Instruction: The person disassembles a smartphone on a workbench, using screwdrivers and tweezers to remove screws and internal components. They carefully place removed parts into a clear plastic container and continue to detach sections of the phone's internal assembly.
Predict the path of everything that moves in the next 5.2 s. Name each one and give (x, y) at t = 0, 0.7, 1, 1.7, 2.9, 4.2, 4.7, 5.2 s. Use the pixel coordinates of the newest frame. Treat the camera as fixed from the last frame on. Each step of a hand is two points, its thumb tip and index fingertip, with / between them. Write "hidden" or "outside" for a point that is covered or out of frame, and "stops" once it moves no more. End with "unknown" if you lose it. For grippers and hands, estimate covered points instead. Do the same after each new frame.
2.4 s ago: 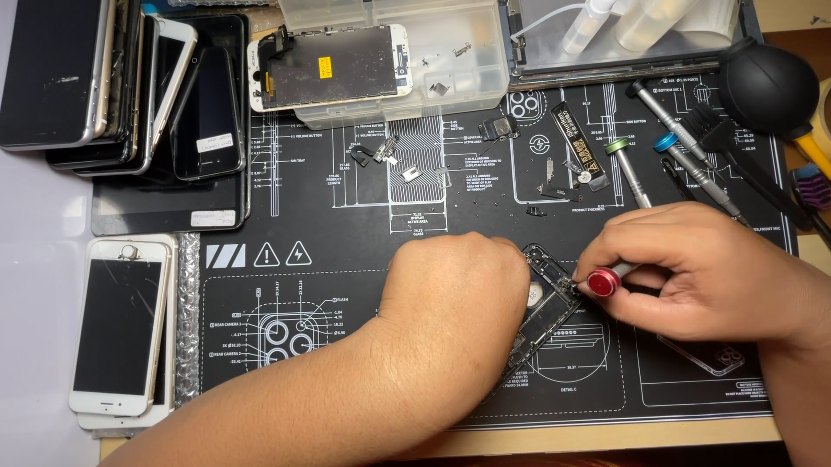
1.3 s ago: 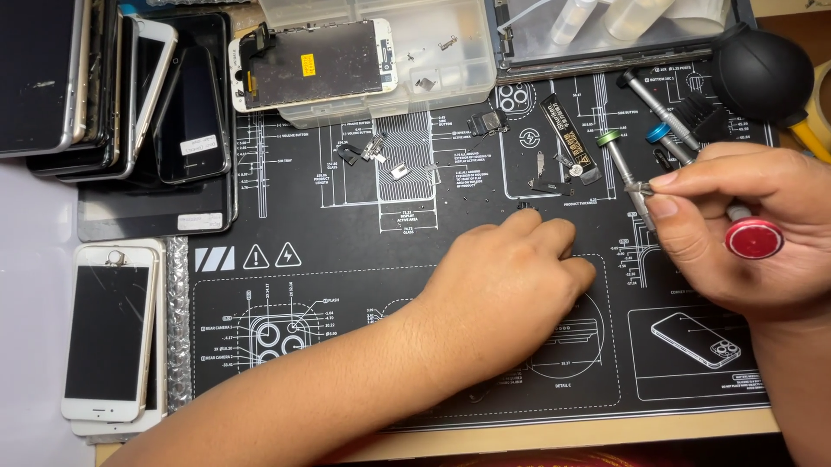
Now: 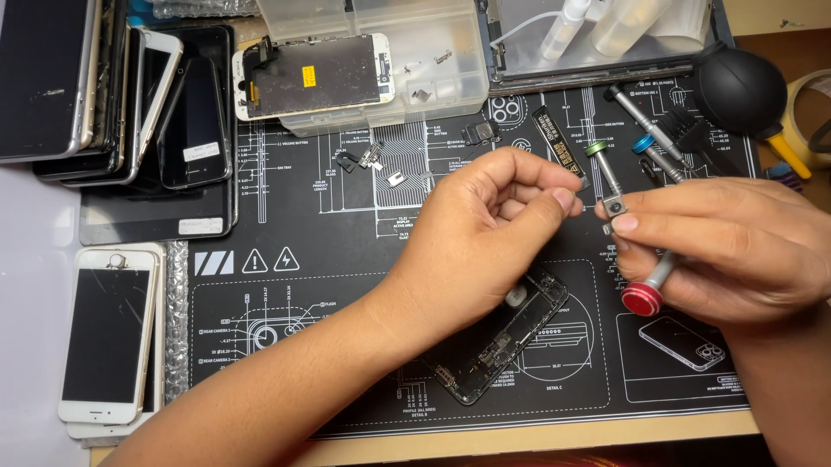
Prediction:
red-capped precision screwdriver: (661, 272) (697, 252) (681, 243) (654, 248) (664, 180) (671, 183) (679, 188) (628, 230)
small phone camera module: (615, 206) (638, 189) (619, 190) (589, 200) (620, 189) (609, 182) (584, 193) (579, 193)
left hand: (565, 195)/(576, 190) (484, 235)/(501, 230) (412, 87)/(402, 83) (385, 104)/(389, 102) (608, 211)/(606, 197) (404, 107)/(398, 130) (433, 89)/(432, 79) (578, 184)/(544, 203)
right hand: (609, 240)/(624, 219) (652, 197)/(663, 196) (636, 188)/(646, 188) (611, 197)/(617, 198) (637, 189)/(622, 179) (625, 186)/(625, 179) (620, 187)/(621, 180) (577, 198)/(588, 193)

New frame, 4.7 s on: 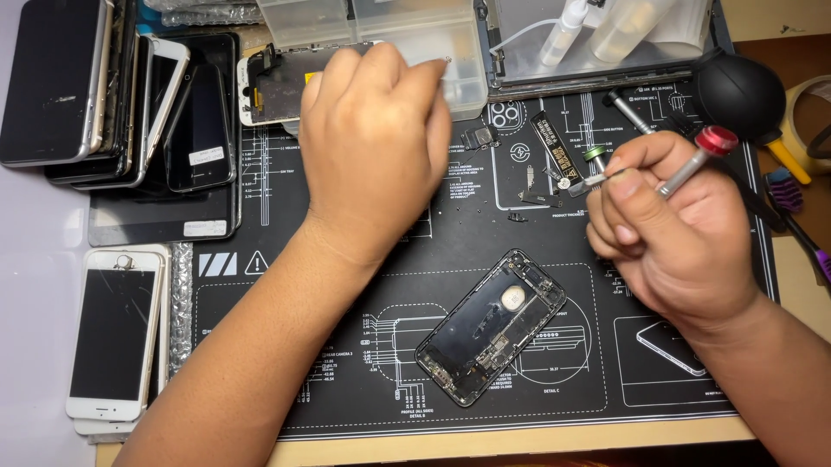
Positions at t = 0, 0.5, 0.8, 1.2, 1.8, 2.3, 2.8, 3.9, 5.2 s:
red-capped precision screwdriver: (675, 180) (626, 223) (622, 220) (616, 231) (621, 231) (621, 232) (744, 191) (608, 240) (598, 199)
opened black phone chassis: (491, 327) (491, 327) (491, 327) (491, 327) (491, 327) (491, 327) (491, 327) (511, 317) (510, 308)
small phone camera module: (582, 187) (577, 186) (564, 184) (524, 153) (478, 117) (448, 94) stops
left hand: (434, 85)/(433, 75) (573, 174)/(541, 195) (544, 160)/(524, 192) (441, 63)/(440, 84) (418, 89)/(419, 115) (423, 109)/(415, 114) (543, 245)/(522, 233) (500, 326)/(460, 325) (532, 347)/(458, 292)
right hand: (617, 180)/(618, 173) (576, 192)/(587, 188) (570, 192)/(574, 172) (562, 204)/(564, 188) (566, 204)/(565, 188) (566, 204)/(563, 193) (742, 197)/(721, 189) (585, 249)/(647, 190) (581, 202)/(632, 133)

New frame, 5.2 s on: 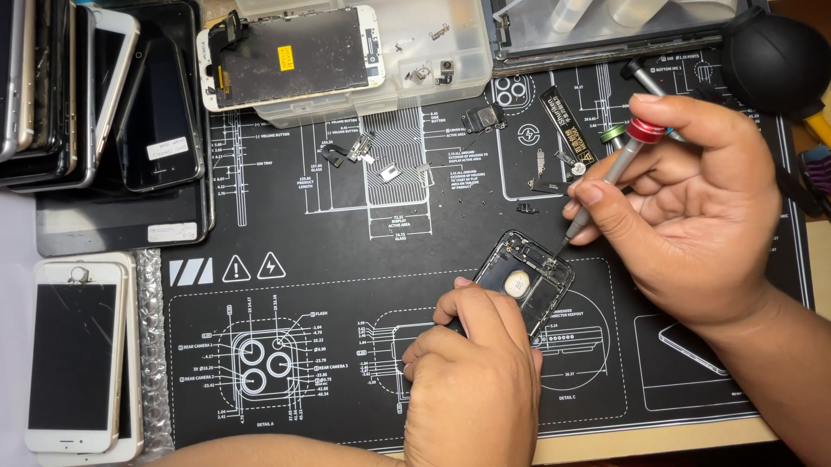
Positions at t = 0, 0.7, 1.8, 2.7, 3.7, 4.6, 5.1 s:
red-capped precision screwdriver: (605, 184) (600, 176) (650, 166) (685, 206) (595, 220) (584, 244) (593, 237)
left hand: (533, 339)/(454, 285) (534, 340)/(455, 285) (538, 341)/(457, 285) (532, 339)/(459, 298) (507, 317)/(466, 317) (501, 329)/(464, 317) (525, 339)/(465, 311)
right hand: (586, 188)/(644, 110) (581, 176)/(630, 94) (648, 175)/(627, 101) (713, 174)/(647, 178) (569, 239)/(641, 163) (550, 267)/(613, 231) (590, 252)/(636, 206)

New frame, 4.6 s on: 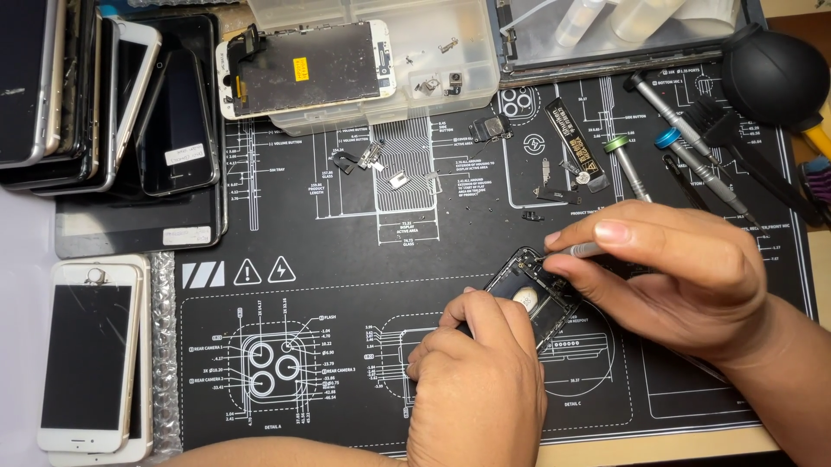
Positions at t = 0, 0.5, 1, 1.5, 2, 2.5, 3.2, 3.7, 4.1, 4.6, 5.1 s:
red-capped precision screwdriver: (587, 249) (595, 242) (603, 245) (598, 249) (599, 240) (603, 232) (612, 212) (617, 200) (628, 198) (638, 203) (650, 239)
opened black phone chassis: (517, 317) (517, 315) (517, 319) (516, 319) (519, 322) (520, 320) (518, 321) (521, 321) (544, 318) (555, 314) (562, 309)
left hand: (505, 334)/(468, 321) (528, 344)/(469, 315) (528, 359)/(466, 317) (530, 356)/(468, 321) (531, 359)/(469, 324) (531, 357)/(471, 322) (544, 357)/(468, 293) (575, 341)/(470, 278) (489, 264)/(498, 276) (510, 256)/(514, 274) (504, 290)/(519, 293)
right hand: (554, 272)/(615, 236) (593, 257)/(636, 212) (563, 265)/(625, 223) (584, 260)/(616, 228) (581, 260)/(621, 206) (588, 258)/(642, 185) (572, 231)/(594, 207) (589, 216)/(605, 194) (598, 212)/(614, 188) (603, 217)/(623, 191) (598, 240)/(594, 241)

